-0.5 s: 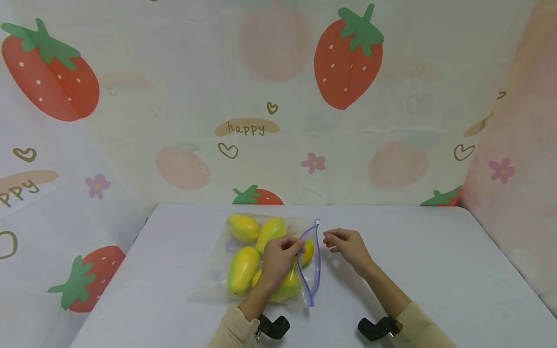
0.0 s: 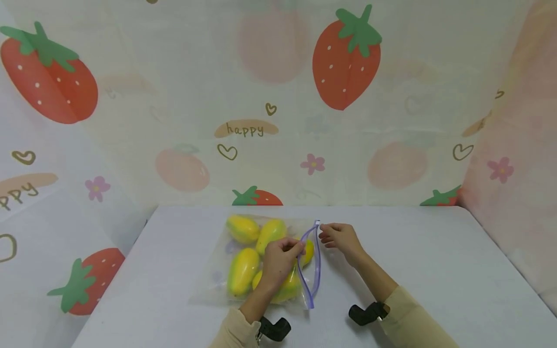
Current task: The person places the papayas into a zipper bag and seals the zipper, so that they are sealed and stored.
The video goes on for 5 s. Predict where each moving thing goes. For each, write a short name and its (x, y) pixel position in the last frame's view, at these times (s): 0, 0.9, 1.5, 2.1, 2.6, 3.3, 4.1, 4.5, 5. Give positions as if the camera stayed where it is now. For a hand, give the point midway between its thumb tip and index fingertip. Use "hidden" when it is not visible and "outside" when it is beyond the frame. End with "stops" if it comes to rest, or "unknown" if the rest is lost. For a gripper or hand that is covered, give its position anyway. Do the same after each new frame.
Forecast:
left hand: (300, 239) (304, 247) (312, 262) (304, 235) (298, 201) (303, 204) (301, 205) stops
right hand: (314, 224) (310, 219) (307, 217) (304, 216) (304, 214) (303, 212) (302, 216) stops

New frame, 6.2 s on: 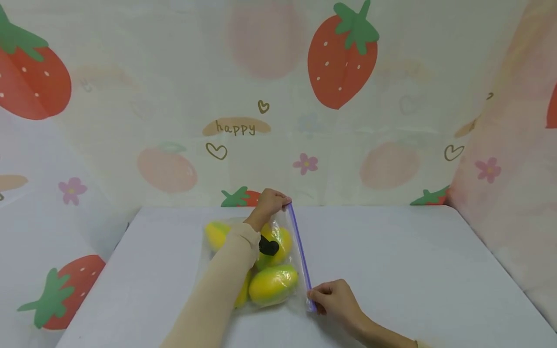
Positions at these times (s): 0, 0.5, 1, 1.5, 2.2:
right hand: (303, 285) (307, 302) (307, 296) (308, 294) (312, 298)

